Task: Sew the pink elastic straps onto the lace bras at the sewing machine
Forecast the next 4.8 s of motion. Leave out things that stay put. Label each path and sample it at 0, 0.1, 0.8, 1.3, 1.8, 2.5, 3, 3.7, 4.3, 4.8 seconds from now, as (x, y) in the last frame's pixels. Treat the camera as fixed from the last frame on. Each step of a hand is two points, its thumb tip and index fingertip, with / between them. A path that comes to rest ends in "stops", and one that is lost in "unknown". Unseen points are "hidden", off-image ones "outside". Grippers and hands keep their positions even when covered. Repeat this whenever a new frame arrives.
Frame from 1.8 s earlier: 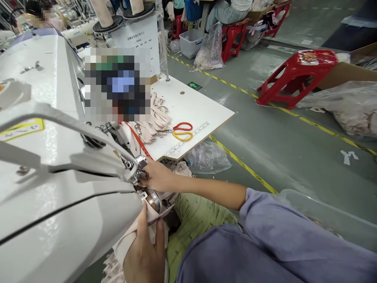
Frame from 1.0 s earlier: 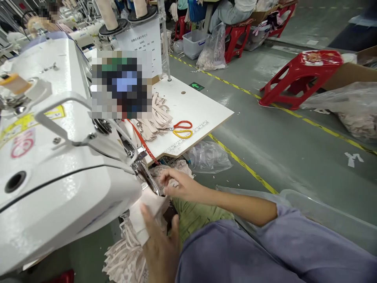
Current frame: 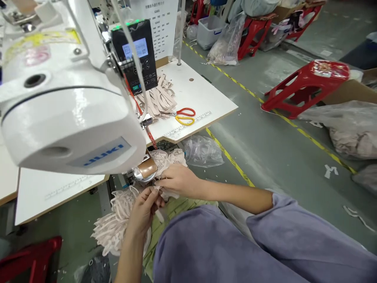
pale pink lace bra: (165, 187) (163, 187) (166, 182) (157, 184) (154, 186) (154, 191) (151, 195) (155, 188) (172, 174) (161, 207)
red and yellow scissors: (181, 116) (181, 116) (181, 116) (183, 123) (187, 194) (188, 194) (175, 193) (193, 129) (186, 106) (186, 106)
left hand: (157, 188)/(160, 198) (155, 189)/(157, 201) (156, 185)/(156, 196) (148, 188)/(151, 196) (145, 189)/(151, 196) (141, 192)/(143, 204) (142, 192)/(147, 199) (145, 190)/(152, 196) (160, 196)/(157, 186) unknown
right hand: (163, 185)/(159, 184) (162, 188)/(156, 181) (164, 177)/(162, 178) (188, 126)/(187, 124) (187, 203)/(178, 190) (189, 205)/(176, 189) (171, 204)/(162, 190) (183, 144)/(179, 133) (171, 156)/(174, 161) (165, 187)/(169, 197)

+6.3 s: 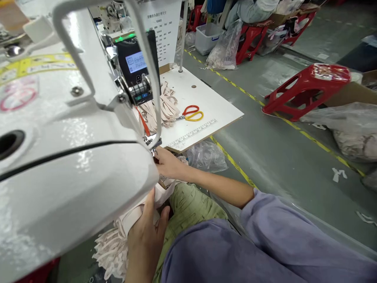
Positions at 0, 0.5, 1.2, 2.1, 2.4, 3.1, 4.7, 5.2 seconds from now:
pale pink lace bra: (150, 203) (151, 200) (147, 204) (152, 203) (167, 210) (181, 205) (179, 169) (144, 203)
left hand: (164, 207)/(151, 186) (164, 208)/(150, 186) (161, 212)/(148, 192) (168, 211)/(138, 193) unknown

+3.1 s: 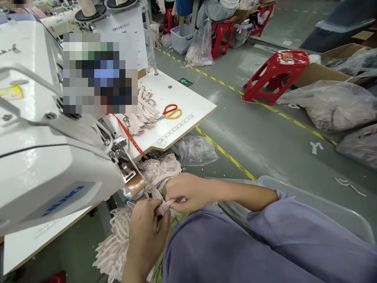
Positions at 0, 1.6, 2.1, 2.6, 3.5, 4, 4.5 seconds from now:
pale pink lace bra: (160, 197) (162, 166) (137, 205) hidden hidden hidden hidden
pale pink lace bra: hidden hidden hidden (145, 257) (171, 186) (171, 208) (164, 202)
pink elastic strap: hidden hidden hidden hidden (144, 119) (160, 165) (161, 183)
left hand: (164, 212)/(163, 201) (120, 204)/(117, 193) (115, 262)/(117, 269) (138, 277)/outside (162, 203)/(164, 214) (152, 196)/(160, 198) (162, 195)/(169, 200)
right hand: (170, 203)/(172, 206) (201, 133)/(205, 134) unknown

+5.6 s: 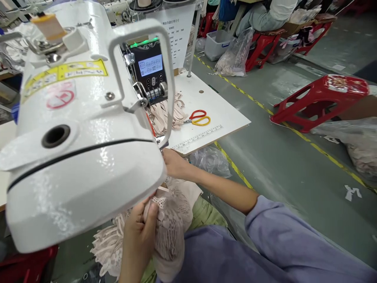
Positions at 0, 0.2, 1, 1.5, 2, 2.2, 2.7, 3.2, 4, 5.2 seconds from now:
pale pink lace bra: (172, 216) (175, 218) (173, 204) (172, 203) (174, 202) (174, 202) (176, 201) (174, 203) (176, 198) (176, 196)
pink elastic strap: (163, 188) hidden hidden hidden (159, 177) (159, 177) (156, 180) (155, 182) (159, 178) (157, 178)
left hand: (155, 203)/(153, 190) (161, 205)/(166, 196) (156, 197)/(157, 189) (157, 195)/(156, 188) (157, 193)/(159, 188) (157, 193)/(160, 188) (157, 198)/(158, 191) (155, 199)/(156, 193) (171, 202)/(162, 185) (165, 201)/(158, 185)
right hand: (152, 167)/(157, 167) (153, 167)/(160, 164) (153, 166)/(155, 165) (153, 167)/(154, 165) (153, 166)/(153, 164) (153, 166)/(153, 164) (148, 166)/(151, 164) (148, 166)/(151, 165) (152, 164)/(154, 165) (151, 163)/(148, 161)

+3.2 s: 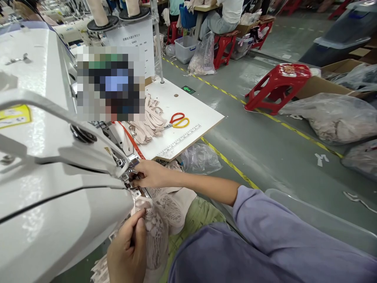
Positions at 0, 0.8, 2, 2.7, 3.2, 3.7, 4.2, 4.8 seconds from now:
pale pink lace bra: (163, 219) (164, 212) (164, 209) (158, 220) (158, 215) (169, 226) (198, 245) (188, 254)
pink elastic strap: (140, 200) (144, 195) (142, 195) (134, 199) (136, 193) (145, 186) (168, 211) (161, 219)
left hand: (141, 220)/(144, 211) (160, 217)/(147, 203) (154, 217)/(143, 203) (129, 216)/(129, 219) (135, 209)/(130, 215) (147, 219)/(142, 226) (177, 230)/(181, 240) (169, 231)/(173, 243)
right hand: (131, 185)/(134, 182) (135, 182)/(137, 182) (134, 180)/(130, 179) (132, 180)/(131, 179) (135, 178)/(134, 178) (145, 182)/(147, 183) (168, 212)/(170, 210) (169, 230)/(167, 225)

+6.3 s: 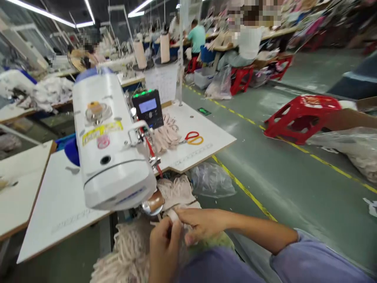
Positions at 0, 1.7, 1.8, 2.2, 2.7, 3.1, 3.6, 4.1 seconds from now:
pale pink lace bra: (180, 216) (168, 219) (170, 216) (170, 219) (169, 220) (169, 221) (175, 234) (188, 220)
pink elastic strap: (173, 215) hidden (158, 195) (153, 194) (153, 196) (153, 196) (158, 200) (199, 184)
left hand: (178, 222)/(182, 236) (155, 216)/(151, 202) (154, 215)/(152, 203) (151, 215)/(151, 205) (152, 216)/(153, 206) (152, 218)/(152, 208) (163, 218)/(162, 222) (168, 243)/(164, 252)

